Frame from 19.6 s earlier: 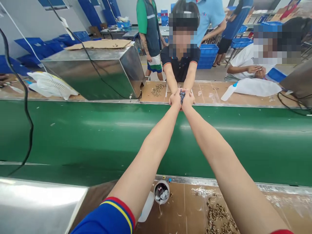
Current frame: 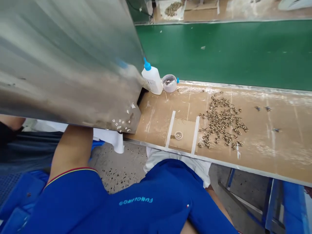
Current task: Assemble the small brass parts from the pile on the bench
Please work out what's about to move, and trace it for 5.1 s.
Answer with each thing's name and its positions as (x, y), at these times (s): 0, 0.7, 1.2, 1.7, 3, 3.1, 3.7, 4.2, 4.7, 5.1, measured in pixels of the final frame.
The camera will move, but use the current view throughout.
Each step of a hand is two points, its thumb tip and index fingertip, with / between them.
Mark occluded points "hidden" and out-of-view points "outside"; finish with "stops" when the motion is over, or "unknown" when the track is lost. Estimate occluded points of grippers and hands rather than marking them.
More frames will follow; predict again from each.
small blue-grey part: hidden hidden hidden (163, 145) (174, 144) (174, 144) stops
thin glue applicator stick: hidden hidden hidden (177, 136) (178, 137) (178, 136) (179, 140) (178, 141) stops

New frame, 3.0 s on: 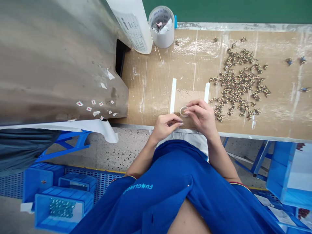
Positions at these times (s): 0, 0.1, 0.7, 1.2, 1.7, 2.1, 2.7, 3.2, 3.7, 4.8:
small blue-grey part: (179, 124) (180, 123) (182, 122) (183, 122) (183, 123) (183, 123) (181, 125) (182, 124) (181, 125) (187, 126)
thin glue applicator stick: (185, 114) (185, 113) (188, 118) (187, 120) (186, 121) (186, 121) (187, 111) stops
left hand: (184, 124)/(182, 124) (184, 123)/(182, 124) (184, 123)/(183, 125) (184, 123)/(182, 125) (183, 123)/(182, 126) (184, 124)/(182, 126) (183, 126)/(181, 126) (182, 125)/(181, 126) (182, 125)/(181, 125) (187, 127)/(188, 128)
right hand: (185, 110)/(183, 114) (186, 109)/(184, 113) (191, 116)/(188, 119) (188, 118)/(186, 121) (187, 119)/(185, 123) (187, 120)/(184, 123) (190, 111)/(187, 112) (220, 100)/(215, 99) (214, 101)/(211, 98) (206, 118)/(208, 115)

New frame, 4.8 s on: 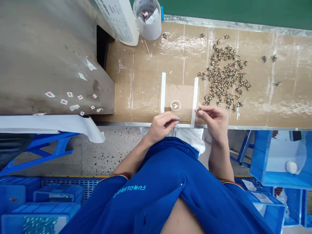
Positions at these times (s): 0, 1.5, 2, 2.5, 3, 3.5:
small blue-grey part: (177, 120) (185, 123) (184, 124) (188, 119) (192, 125) (190, 118)
small brass part: (197, 110) (205, 148) (206, 152) (211, 134) (208, 122) (209, 116)
left hand: (178, 121)/(178, 122) (199, 141)/(193, 145) (199, 145)/(195, 149) (209, 136)/(204, 134) (209, 120)/(200, 127) (210, 119)/(203, 118)
right hand: (196, 111)/(198, 109) (204, 148)/(201, 146) (203, 153)/(200, 148) (209, 134)/(207, 133) (206, 123)/(207, 129) (209, 118)/(206, 121)

